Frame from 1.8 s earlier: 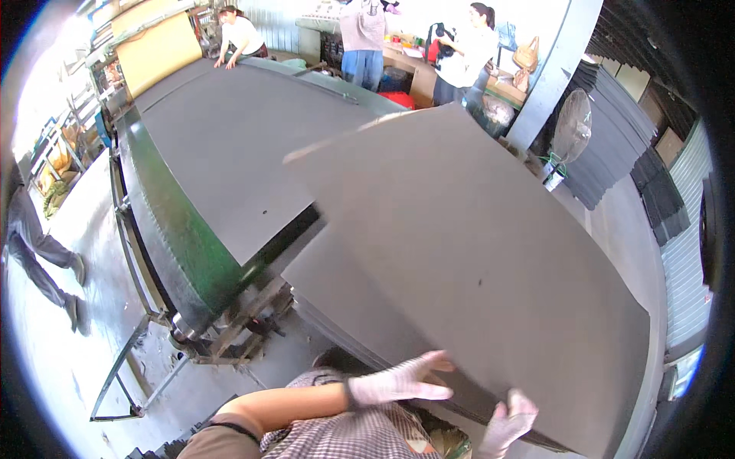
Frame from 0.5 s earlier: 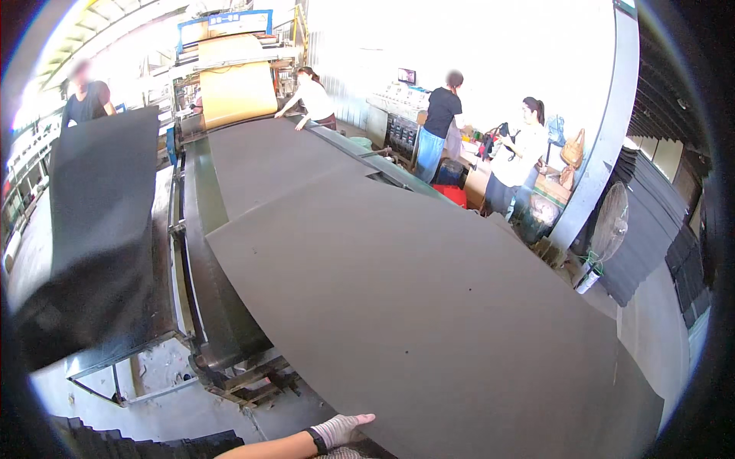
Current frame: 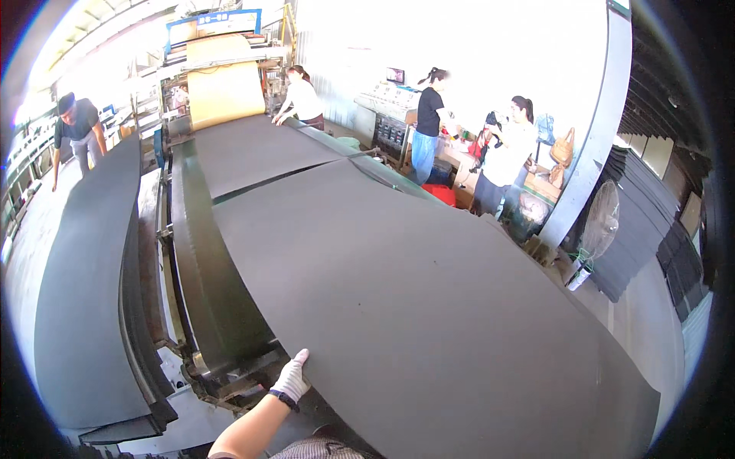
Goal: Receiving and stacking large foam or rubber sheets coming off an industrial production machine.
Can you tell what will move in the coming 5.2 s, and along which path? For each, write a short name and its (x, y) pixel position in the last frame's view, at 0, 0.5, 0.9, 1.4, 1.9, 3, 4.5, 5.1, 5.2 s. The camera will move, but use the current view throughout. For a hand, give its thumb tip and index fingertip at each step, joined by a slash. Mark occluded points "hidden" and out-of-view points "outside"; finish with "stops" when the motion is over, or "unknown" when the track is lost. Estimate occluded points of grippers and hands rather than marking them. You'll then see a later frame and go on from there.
large dark gray foam sheet: (396, 287) (352, 253) (343, 257) (299, 229) (240, 137) stops
large dark gray foam sheet: (582, 403) (582, 403) (582, 403) (582, 403) hidden (394, 298) (388, 269) (361, 255) (354, 248)
left hand: (314, 356)/(321, 354) (354, 389)/(359, 391) (387, 424)/(398, 432) (290, 357)/(294, 363) (439, 458)/(448, 442) (351, 406)/(357, 407) (376, 388)/(387, 387) (297, 354)/(296, 359) (285, 351)/(288, 355)
right hand: outside outside (408, 458)/(435, 435) outside/(455, 451) unknown

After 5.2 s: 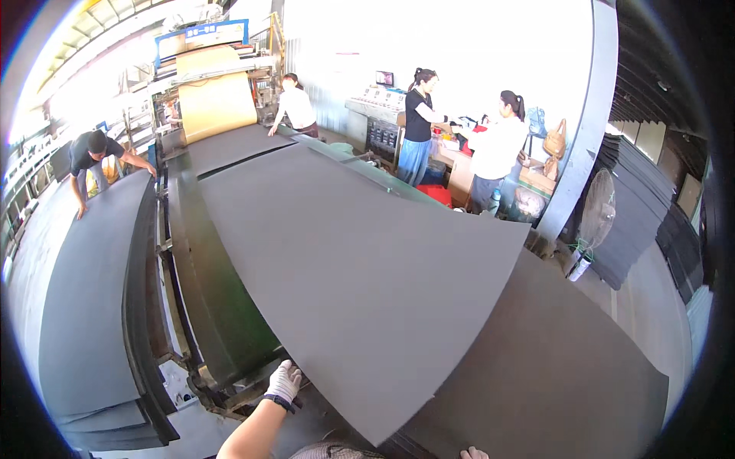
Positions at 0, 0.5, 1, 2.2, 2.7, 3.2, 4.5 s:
large dark gray foam sheet: (350, 252) (240, 162) stops
large dark gray foam sheet: (551, 367) (523, 330) (487, 334) (348, 271) (404, 295) (390, 294) (327, 260)
large dark gray foam sheet: hidden (415, 388) (415, 388) (415, 388) (415, 388) (415, 388) (509, 356)
left hand: (288, 359)/(291, 362) (380, 423)/(386, 425) (450, 411)/(453, 416) (387, 415)/(392, 423) (354, 379)/(359, 381) (371, 404)/(384, 411) (352, 423)/(360, 428)
right hand: outside/(465, 450) (536, 450)/(544, 447) outside unknown

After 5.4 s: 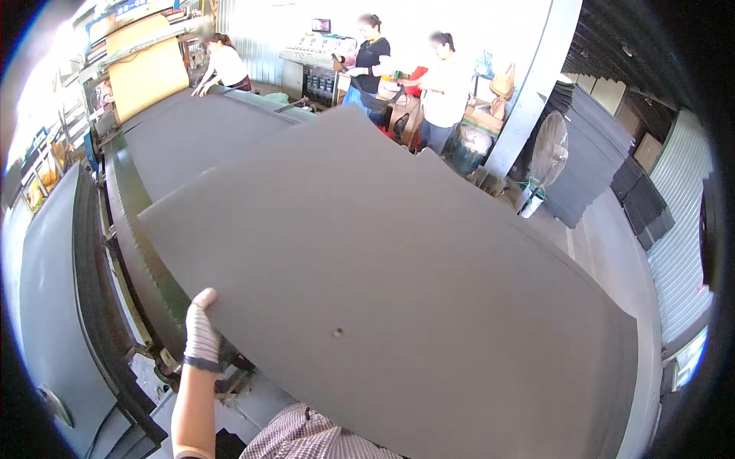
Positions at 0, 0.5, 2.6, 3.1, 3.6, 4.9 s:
large dark gray foam sheet: (396, 281) (334, 259) (220, 222) (157, 116) stops
large dark gray foam sheet: (366, 354) (366, 354) (366, 354) (385, 303) (405, 245) (347, 238)
left hand: (206, 290)/(217, 289) (304, 369)/(317, 371) (256, 326)/(264, 318) (280, 371)/(288, 375) (420, 376)/(416, 381) (341, 364)/(345, 362)
right hand: outside/(508, 452) (400, 411)/(398, 402) (426, 412)/(440, 390) unknown

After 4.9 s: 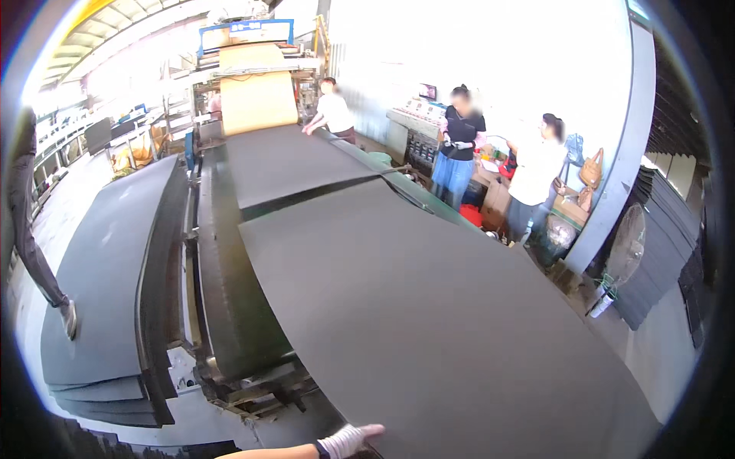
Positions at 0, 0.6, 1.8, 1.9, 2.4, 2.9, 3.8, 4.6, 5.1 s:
large dark gray foam sheet: (431, 321) (423, 324) (346, 258) (282, 156) stops
large dark gray foam sheet: hidden hidden (509, 399) (515, 395) (517, 387) (478, 342) (381, 280) (445, 327) (408, 288)
left hand: (384, 429)/(387, 428) (322, 371)/(332, 372) (286, 392)/(290, 394) (295, 394)/(299, 397) outside (391, 379)/(396, 383) (382, 434)/(389, 441) (348, 406)/(361, 403) (311, 310)/(313, 309)
right hand: outside outside outside outside outside outside (430, 443)/(427, 433) unknown

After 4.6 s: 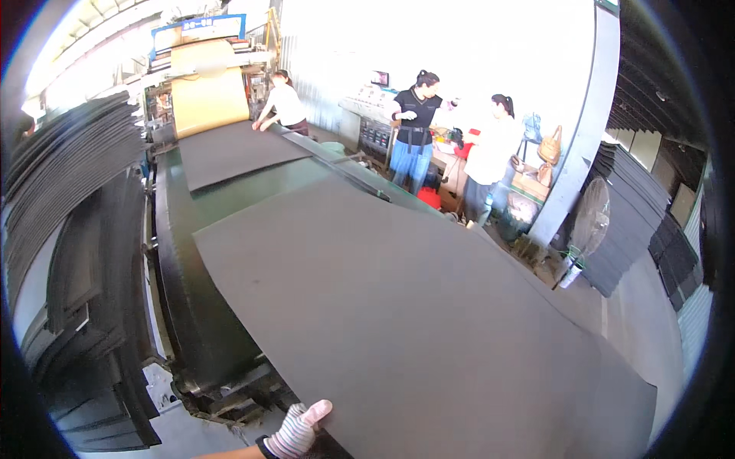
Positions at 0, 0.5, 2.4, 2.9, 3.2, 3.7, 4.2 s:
large dark gray foam sheet: (413, 316) (372, 277) hidden (233, 158) stops
large dark gray foam sheet: hidden hidden (531, 429) (446, 349) (412, 340) (412, 341) (345, 288)
left hand: (325, 406)/(338, 401) (276, 309)/(278, 308) (346, 341)/(352, 339) (263, 382)/(267, 388) (353, 427)/(359, 431) (277, 351)/(289, 351) (373, 439)/(377, 452)
right hand: outside (365, 419)/(356, 413) outside outside (390, 453)/(372, 447) outside (394, 455)/(390, 452)

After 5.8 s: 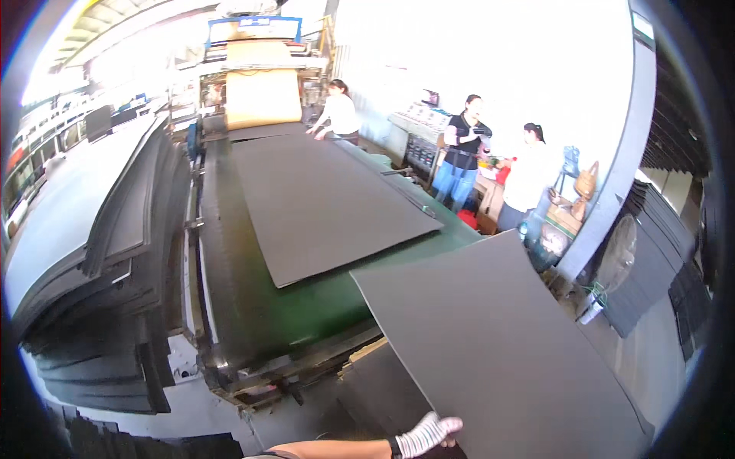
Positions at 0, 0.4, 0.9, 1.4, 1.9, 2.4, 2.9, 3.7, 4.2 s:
large dark gray foam sheet: (500, 344) (462, 322) (466, 325) (480, 321) (445, 302) (460, 331) (405, 277) (373, 225) (373, 225)
large dark gray foam sheet: hidden hidden hidden hidden (608, 431) (608, 431) (608, 431) (537, 378) (532, 366)
left hand: (459, 424)/(454, 433) (311, 321)/(315, 322) (386, 412)/(393, 422) (367, 382)/(371, 382) (398, 424)/(399, 431) (379, 384)/(375, 393) (317, 363)/(321, 367) (443, 440)/(446, 432) (428, 371)/(430, 375)
right hand: outside outside (426, 452)/(405, 449) unknown

